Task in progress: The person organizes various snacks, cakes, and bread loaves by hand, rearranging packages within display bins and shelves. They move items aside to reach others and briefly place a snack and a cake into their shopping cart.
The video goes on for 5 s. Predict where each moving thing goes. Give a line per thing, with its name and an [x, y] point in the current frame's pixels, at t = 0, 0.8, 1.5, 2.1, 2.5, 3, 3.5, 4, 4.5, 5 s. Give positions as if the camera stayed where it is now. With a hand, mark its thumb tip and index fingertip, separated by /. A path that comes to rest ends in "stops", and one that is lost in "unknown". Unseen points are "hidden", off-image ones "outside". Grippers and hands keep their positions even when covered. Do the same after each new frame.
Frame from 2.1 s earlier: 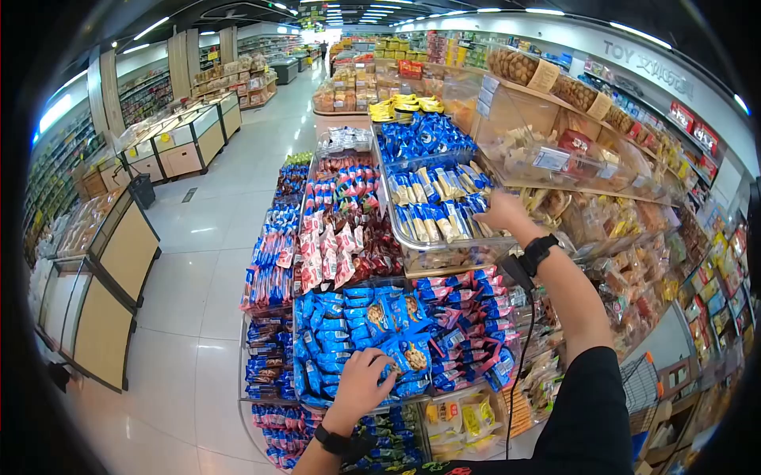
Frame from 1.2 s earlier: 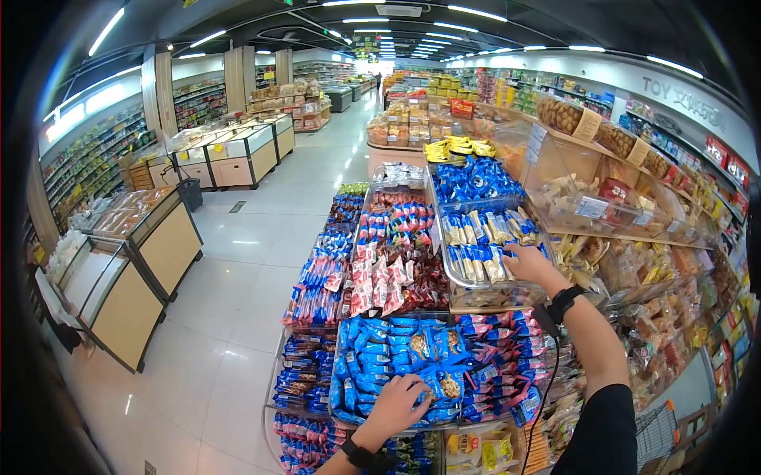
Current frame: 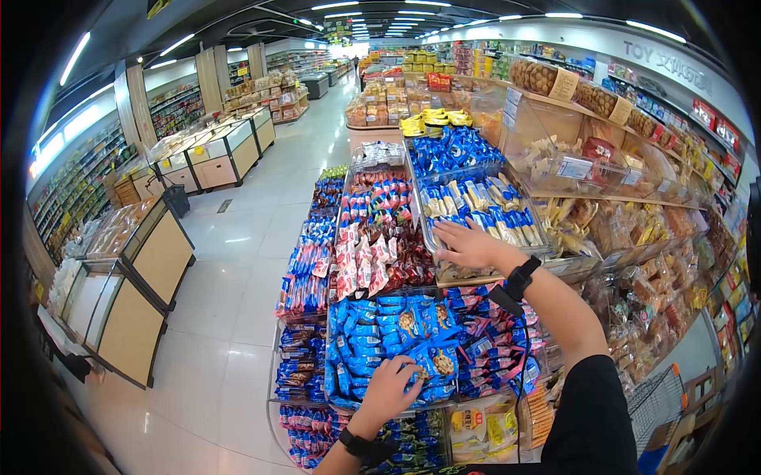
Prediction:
shopping cart with orange trim: [656, 406] [656, 406] [648, 439] [656, 428] [656, 421] stops
round yellow cake in clear wrapper: [502, 430] [502, 430] [502, 430] [502, 430] [502, 430] [500, 410] [503, 436] [504, 435] [503, 412] [497, 408]
left hand: [421, 383]/[420, 370] [432, 442]/[434, 425] outside/[466, 472] [478, 448]/[472, 443] [468, 436]/[465, 432] [481, 452]/[480, 445] [480, 428]/[486, 436] [505, 435]/[504, 426] [492, 434]/[486, 413] [479, 441]/[480, 418]
right hand: [438, 249]/[437, 224] [503, 424]/[499, 411] outside/[622, 474] [640, 449]/[647, 451] [630, 428]/[640, 418] [488, 432]/[492, 412] [521, 441]/[521, 438] [508, 442]/[513, 420] [503, 426]/[499, 406] [494, 417]/[484, 396]

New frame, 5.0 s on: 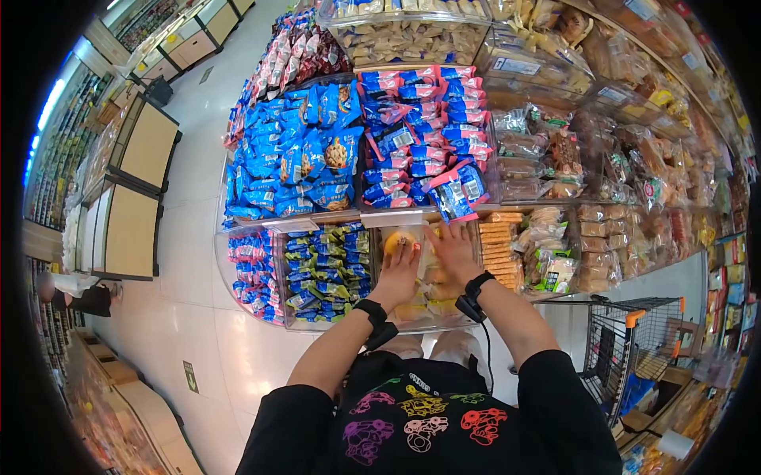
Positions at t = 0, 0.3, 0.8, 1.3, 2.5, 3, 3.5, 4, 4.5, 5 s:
blue and pink snack packet: [451, 198] [451, 198] [469, 169] [402, 217] [400, 100] [389, 102] hidden hidden hidden hidden
blue and pink snack packet: [395, 141] [395, 141] [395, 141] [395, 141] [395, 141] [395, 141] [417, 165] [423, 126] [399, 117] [385, 116]
left hand: [414, 281]/[416, 250] [437, 262]/[440, 240] [405, 216]/[401, 191] [406, 231]/[397, 206] [395, 107]/[393, 88] [380, 104]/[375, 93] [405, 149]/[400, 122] [429, 145]/[413, 88] [396, 127]/[388, 106] [383, 121]/[380, 98]
right hand: [440, 254]/[426, 223] [453, 253]/[451, 222] [476, 185]/[481, 172] [413, 148]/[418, 135] [402, 110]/[399, 91] [410, 108]/[405, 91] [448, 167]/[446, 154] [442, 132]/[434, 105] [406, 125]/[397, 85] [403, 122]/[398, 99]

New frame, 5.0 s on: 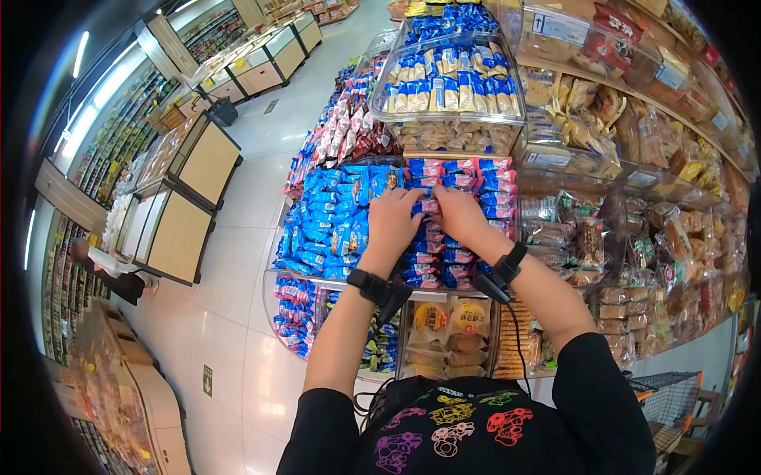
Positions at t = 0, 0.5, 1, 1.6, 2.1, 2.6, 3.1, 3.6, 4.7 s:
blue and pink snack packet: [490, 273] [492, 272] [492, 273] [475, 281] [493, 282] stops
left hand: [421, 214]/[420, 194] [478, 266]/[471, 250] [478, 274]/[490, 255] [462, 260]/[460, 248] [485, 251]/[487, 234] [485, 280]/[482, 273] [477, 287]/[478, 283] [483, 248]/[492, 224] [427, 232]/[423, 214]
right hand: [440, 214]/[437, 192] [498, 281]/[511, 253] [494, 291]/[507, 261] [480, 290]/[477, 274] [505, 250]/[507, 232] [511, 284]/[508, 272] [507, 287]/[505, 277] [506, 251]/[502, 228] [484, 219]/[479, 203]

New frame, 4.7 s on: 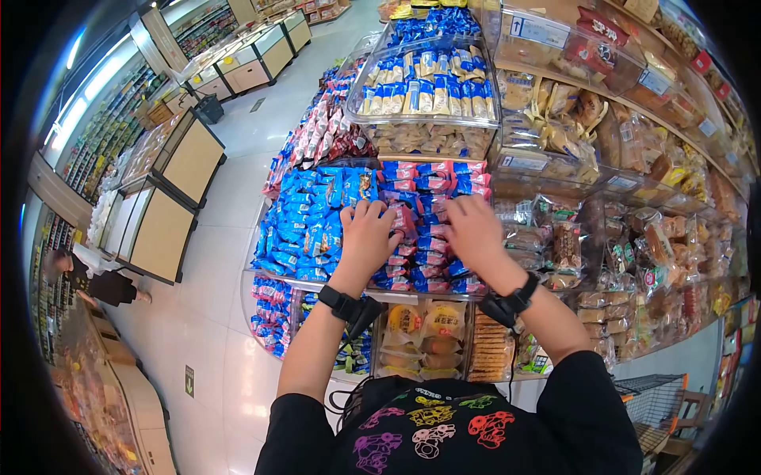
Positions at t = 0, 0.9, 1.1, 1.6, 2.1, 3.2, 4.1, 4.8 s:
shopping cart with orange trim: [652, 406] [652, 406] [652, 406] [652, 406] [652, 406] [652, 406] [652, 406] [648, 423]
pink and blue snack packet: [402, 221] hidden hidden [404, 219] [471, 221] [469, 232] hidden hidden
left hand: [397, 234]/[393, 216] [420, 211]/[424, 184] [419, 212]/[420, 183] [398, 238]/[397, 219] [468, 231]/[475, 212] [433, 219]/[431, 199] [441, 337]/[443, 295] [537, 356]/[537, 343]
right hand: [454, 222]/[449, 206] [441, 212]/[440, 188] [443, 212]/[444, 188] [442, 219]/[438, 191] [481, 231]/[481, 216] [487, 217]/[482, 197] [546, 387]/[560, 362] [615, 430]/[618, 433]

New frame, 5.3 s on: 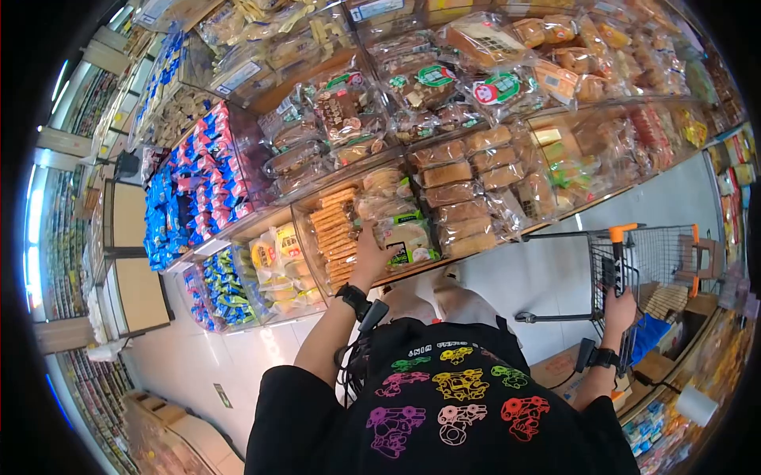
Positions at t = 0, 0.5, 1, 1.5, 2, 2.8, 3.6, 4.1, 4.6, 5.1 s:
green-labeled pack of round crackers: [409, 241] [409, 241] [407, 227] [409, 236] [394, 242] stops
left hand: [398, 247]/[375, 223] [346, 245]/[340, 225] [344, 213]/[348, 193] [341, 220]/[342, 200] [356, 214]/[346, 192] [364, 209]/[360, 217] [368, 219]/[370, 202] [370, 244]/[381, 222] [307, 126]/[296, 117] [345, 110]/[302, 90]
right hand: [611, 288]/[622, 291] [590, 233]/[610, 216] [375, 247]/[364, 229] [379, 260]/[367, 240] [398, 246]/[385, 227] [390, 236]/[393, 211] [395, 194]/[394, 176] [389, 201]/[376, 196] [394, 180]/[377, 170] [312, 118]/[331, 83]

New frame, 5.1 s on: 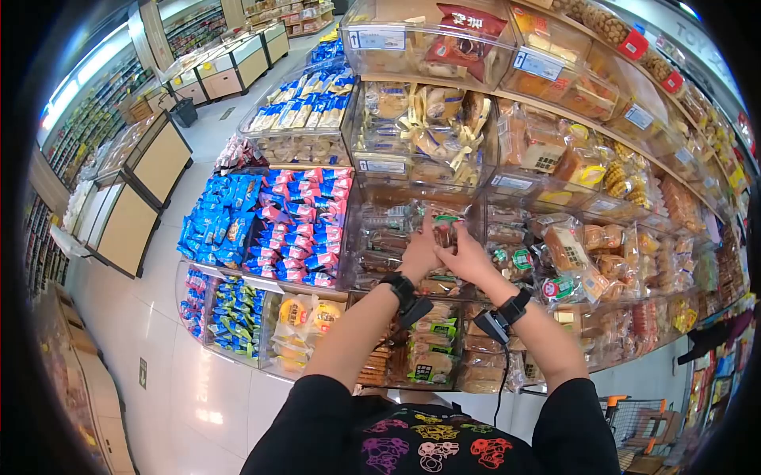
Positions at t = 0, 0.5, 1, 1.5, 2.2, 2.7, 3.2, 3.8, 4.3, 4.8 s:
brown bread loaf in printed clear wrapper: [444, 234] [393, 215] [400, 215] [381, 218] [386, 215] [379, 219] [394, 211] [382, 215] stops
left hand: [452, 253]/[424, 213] [385, 244]/[366, 220] [386, 232]/[391, 211] [382, 272]/[389, 262] [391, 281]/[389, 242] [385, 278]/[385, 248] [385, 199]/[390, 184] [422, 268]/[431, 250] [413, 269]/[423, 253] [415, 281]/[416, 276]
right hand: [436, 253]/[456, 228] [395, 214]/[396, 202] [409, 208]/[408, 196] [394, 223]/[395, 202] [389, 227]/[400, 203] [397, 223]/[383, 207] [400, 210]/[403, 198] [451, 229]/[450, 215] [445, 245]/[439, 227] [457, 284]/[455, 280]

